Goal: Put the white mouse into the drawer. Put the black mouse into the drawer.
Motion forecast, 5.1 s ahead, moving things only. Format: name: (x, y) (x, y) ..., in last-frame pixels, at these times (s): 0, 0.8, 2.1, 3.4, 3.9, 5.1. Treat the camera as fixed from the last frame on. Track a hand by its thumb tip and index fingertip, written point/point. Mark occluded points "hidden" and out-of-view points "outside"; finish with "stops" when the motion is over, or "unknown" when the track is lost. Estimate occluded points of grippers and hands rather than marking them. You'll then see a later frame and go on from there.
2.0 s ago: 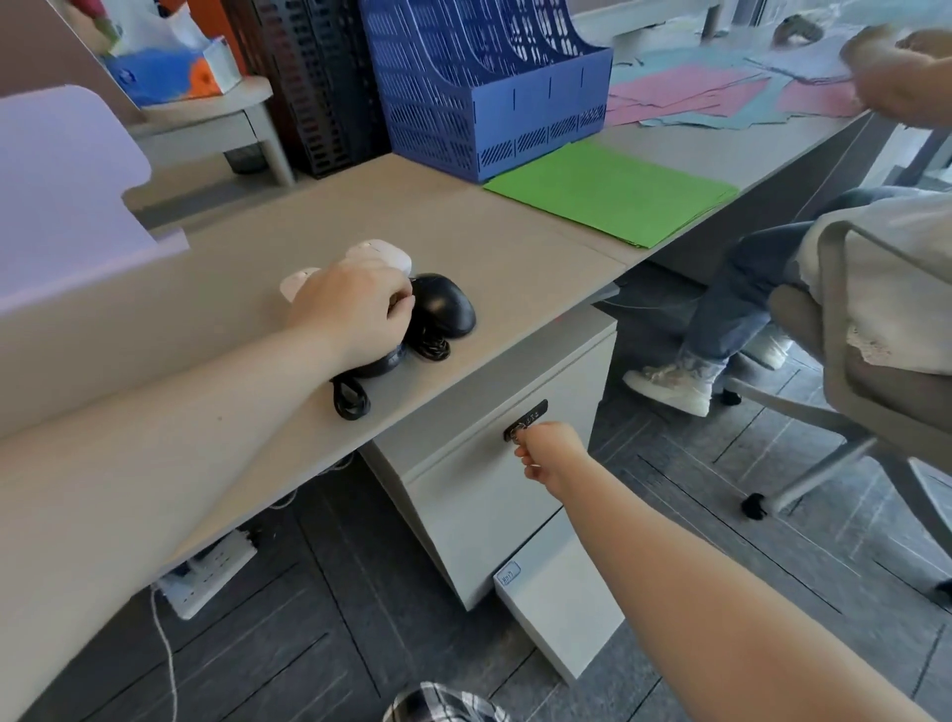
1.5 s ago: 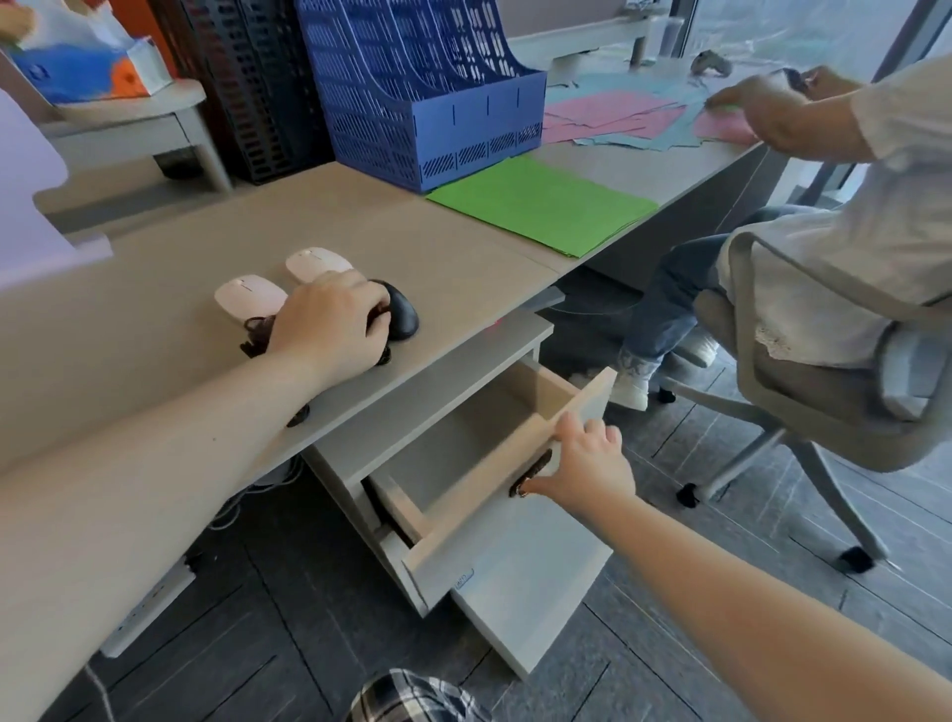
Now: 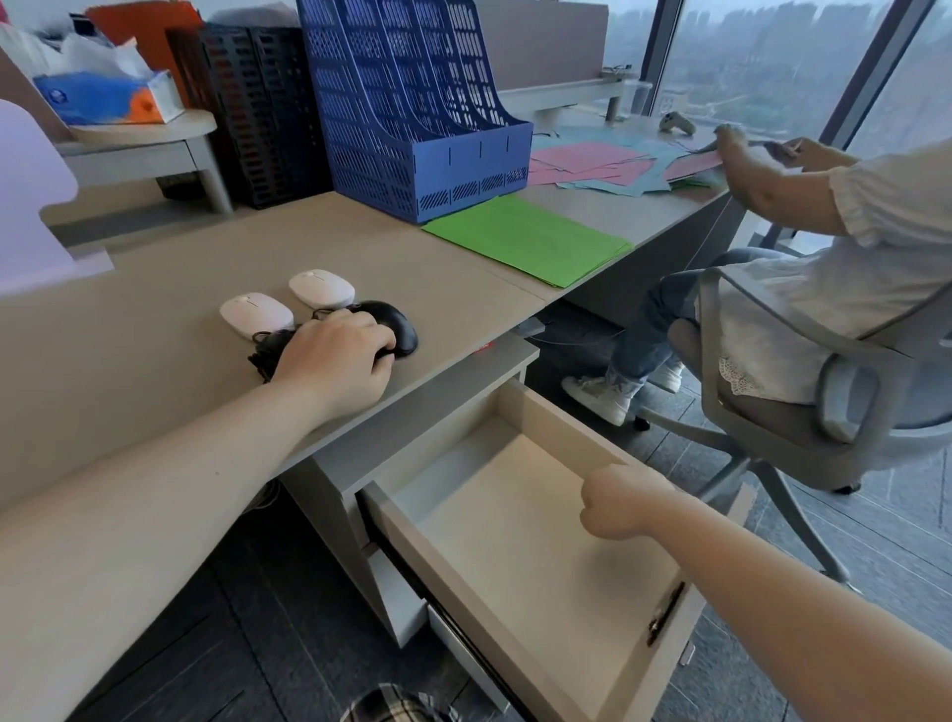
white wireless mouse: (256, 314) (256, 314) (452, 334) (482, 492) (471, 493) (471, 493)
white wireless mouse: (321, 289) (321, 289) (499, 285) (497, 466) stops
black wired mouse: (278, 353) (278, 353) (278, 353) (278, 353) (278, 353) (315, 348)
black wired mouse: (385, 327) (385, 327) (385, 327) (385, 327) (385, 327) (359, 321)
left hand: (387, 351)/(388, 342) (260, 317)/(214, 303) (497, 361)/(413, 311) (516, 519)/(446, 472) (516, 475)/(437, 429) (361, 379)/(298, 321)
right hand: (602, 513)/(614, 527) (327, 268)/(335, 247) (487, 308)/(514, 276) (488, 483)/(506, 453) (499, 435)/(510, 431) (348, 342)/(371, 299)

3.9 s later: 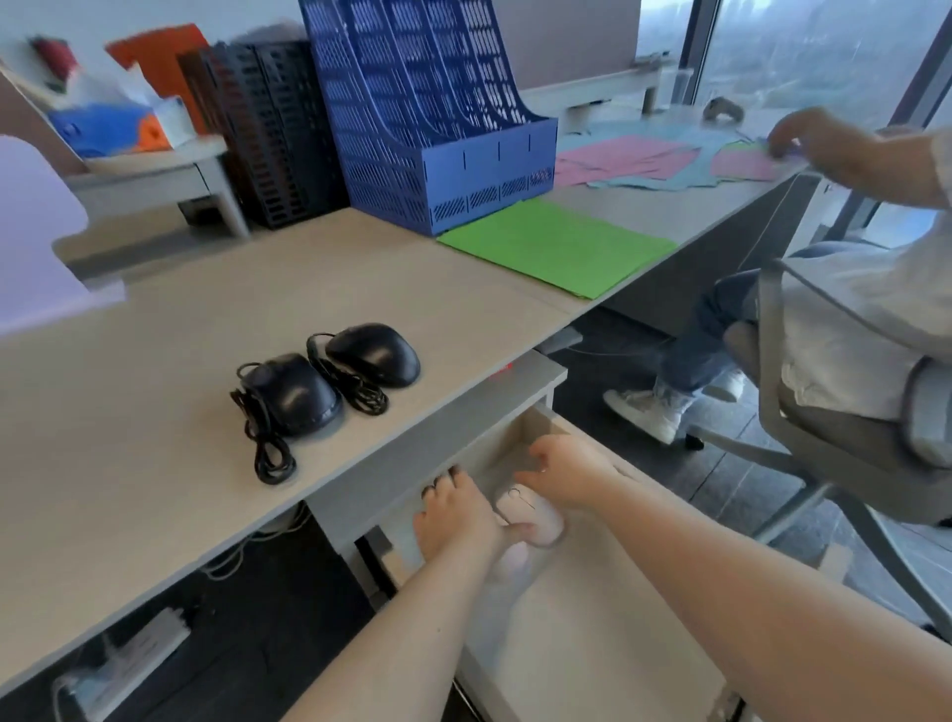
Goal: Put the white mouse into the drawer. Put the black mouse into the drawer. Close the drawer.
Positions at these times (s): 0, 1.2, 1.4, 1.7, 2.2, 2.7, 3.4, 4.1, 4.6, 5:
cabinet drawer: (595, 610) (595, 610) (595, 610) (595, 610) (595, 610) (595, 610) (595, 610) (595, 610) (595, 610) (560, 605)
black wired mouse: (292, 393) (308, 382) (313, 380) (325, 382) (408, 388) (580, 551) (565, 600) (570, 609) (548, 648) (548, 648)
black wired mouse: (373, 354) (358, 348) (361, 344) (382, 340) (476, 343) (622, 502) (589, 555) (594, 561) (618, 608) (618, 608)
left hand: (539, 522)/(450, 465) (353, 416)/(294, 351) (356, 415)/(292, 344) (363, 414)/(321, 341) (464, 420)/(398, 341) (632, 591)/(552, 492) (613, 644)/(543, 545) (616, 651)/(543, 570) (519, 500)/(501, 497) (455, 490)/(442, 498)
right hand: (520, 472)/(535, 466) (344, 373)/(373, 323) (352, 369)/(379, 340) (374, 364)/(401, 338) (466, 367)/(491, 330) (604, 520)/(617, 484) (582, 589)/(593, 537) (572, 570)/(593, 536) (782, 570)/(770, 540) (739, 558)/(724, 538)

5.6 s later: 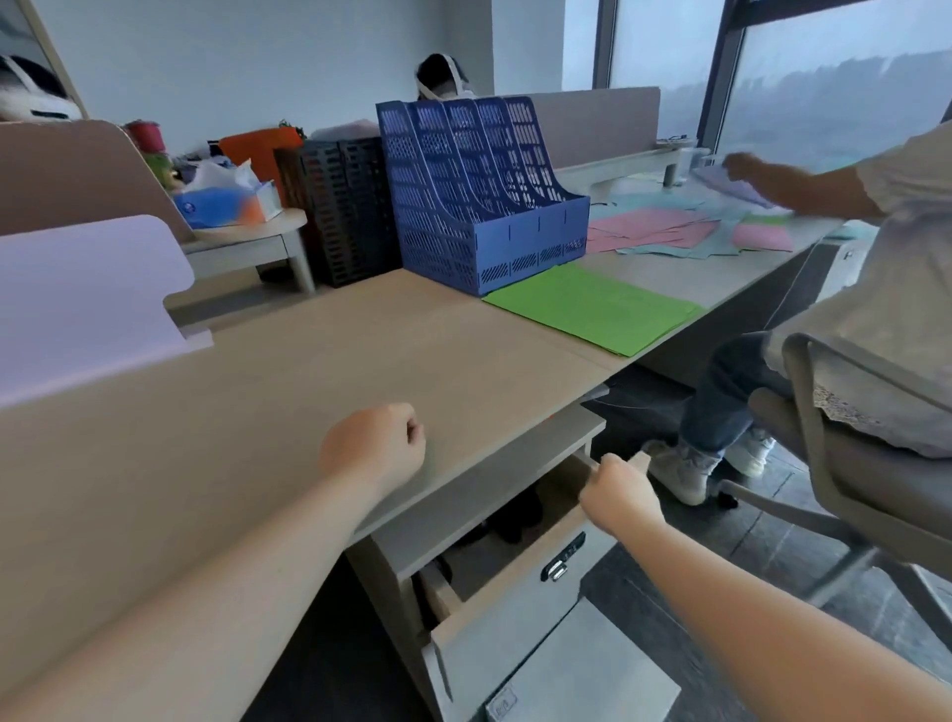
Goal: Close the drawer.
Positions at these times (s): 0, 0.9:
cabinet drawer: (521, 573) (511, 546)
right hand: (597, 485)/(597, 482) (552, 474)/(555, 476)

